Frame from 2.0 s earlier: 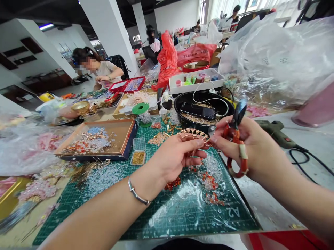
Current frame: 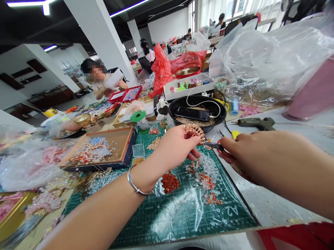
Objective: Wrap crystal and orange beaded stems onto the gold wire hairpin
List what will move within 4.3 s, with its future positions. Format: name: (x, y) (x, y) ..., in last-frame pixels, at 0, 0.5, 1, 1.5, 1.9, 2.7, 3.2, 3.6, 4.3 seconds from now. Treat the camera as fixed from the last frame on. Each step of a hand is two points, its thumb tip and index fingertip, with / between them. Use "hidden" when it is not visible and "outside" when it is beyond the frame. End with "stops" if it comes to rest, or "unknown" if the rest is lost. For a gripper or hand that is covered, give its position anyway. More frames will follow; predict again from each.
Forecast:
gold fan-shaped wire hairpin: (195, 131) (194, 127) (197, 128) (193, 108) (183, 102) (163, 228) outside outside outside
red-handled cutting pliers: (230, 154) (230, 151) (228, 151) (214, 125) (220, 126) (253, 154) (279, 178) stops
left hand: (201, 140)/(201, 141) (202, 135)/(202, 138) (204, 136)/(204, 139) (195, 114)/(196, 113) (188, 101)/(188, 104) (171, 236)/(176, 228) outside outside outside
right hand: (241, 154)/(227, 153) (238, 150)/(229, 149) (237, 150)/(231, 149) (213, 126)/(214, 119) (219, 127)/(224, 121) outside/(203, 242) outside outside (193, 192)/(191, 182)

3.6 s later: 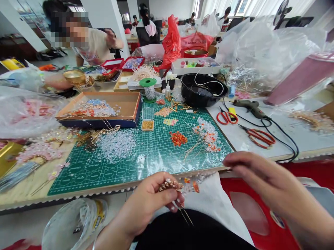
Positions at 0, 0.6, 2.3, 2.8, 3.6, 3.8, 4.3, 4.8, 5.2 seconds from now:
gold fan-shaped wire hairpin: (171, 187) (179, 180) (159, 204) outside outside outside (145, 249) outside outside
crystal and orange beaded wire stem: hidden hidden (247, 108) (207, 231) (193, 206) (189, 205) (190, 205) (193, 204) (191, 213)
left hand: (183, 192)/(179, 193) (189, 182)/(184, 185) (159, 204)/(163, 205) (168, 211)/(161, 231) (168, 205)/(168, 200) (164, 201)/(165, 198) (162, 195)/(164, 198) (162, 208)/(167, 210) (159, 215)/(168, 216)
right hand: (235, 170)/(227, 161) (202, 140)/(200, 135) (253, 92)/(257, 96) (180, 209)/(188, 213) (180, 210)/(184, 209) (178, 207)/(183, 208) (181, 207)/(185, 209) (185, 206)/(189, 204) (181, 223)/(181, 213)

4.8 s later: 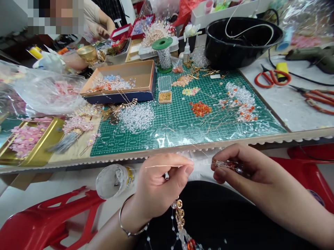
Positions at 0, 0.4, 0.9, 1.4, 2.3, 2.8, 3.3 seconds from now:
gold fan-shaped wire hairpin: (180, 207) (180, 211) (175, 206) (178, 187) (190, 160) (195, 171) (172, 152)
crystal and orange beaded wire stem: (226, 165) (224, 173) (206, 179) (208, 179) (211, 180) (212, 165) hidden
left hand: (189, 167)/(196, 169) (187, 172)/(197, 173) (194, 167)/(195, 176) (180, 149)/(178, 156) (203, 177)/(193, 175) (205, 185)/(197, 187) (179, 160)/(178, 165)
right hand: (215, 168)/(217, 168) (212, 182)/(209, 174) (200, 167)/(206, 180) (230, 152)/(235, 168) (199, 159)/(207, 167) (198, 166)/(214, 165) unknown

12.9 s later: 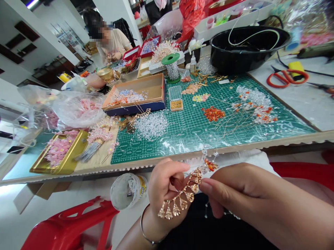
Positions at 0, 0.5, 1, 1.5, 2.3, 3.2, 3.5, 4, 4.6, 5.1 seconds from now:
gold fan-shaped wire hairpin: (182, 197) (193, 186) (180, 160) (175, 159) (190, 169) (204, 178) (210, 179) (212, 171) (210, 165) (219, 186)
crystal and orange beaded wire stem: (208, 166) (218, 167) (207, 163) (205, 160) (215, 170) (233, 184) (241, 189) (238, 183) stops
left hand: (197, 180)/(190, 167) (213, 179)/(213, 169) (199, 163)/(197, 166) (192, 160)/(194, 166) (207, 169)/(211, 163) (219, 183)/(217, 186) (219, 167)/(219, 174) (207, 176)/(212, 184) (206, 177)/(205, 188) (210, 185)/(212, 198)
right hand: (188, 178)/(218, 212) (231, 175)/(228, 178) (222, 174)/(224, 156) (214, 164)/(215, 165) (212, 169)/(212, 169) (217, 176)/(225, 188) (222, 179)/(230, 186) (221, 172)/(230, 181) (220, 172)/(232, 179) (227, 188)/(232, 192)

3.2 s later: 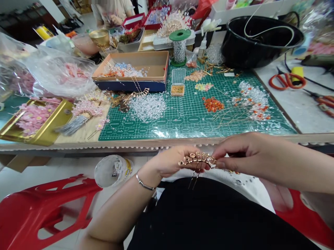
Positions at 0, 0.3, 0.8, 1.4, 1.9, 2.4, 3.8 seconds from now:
gold fan-shaped wire hairpin: (197, 160) (201, 162) (206, 154) (204, 150) (209, 169) (207, 166) (189, 116)
crystal and orange beaded wire stem: (224, 167) (230, 172) (230, 166) (228, 165) (228, 165) (230, 160) (218, 97)
left hand: (212, 165)/(208, 168) (214, 150)/(213, 157) (203, 157)/(206, 164) (199, 160)/(197, 169) (203, 166)/(203, 178) (213, 181)/(209, 187) (197, 117)/(200, 121)
right hand: (211, 159)/(215, 170) (213, 163)/(218, 170) (213, 157)/(219, 166) (212, 157)/(220, 165) (215, 172)/(218, 176) (222, 170)/(224, 174) unknown

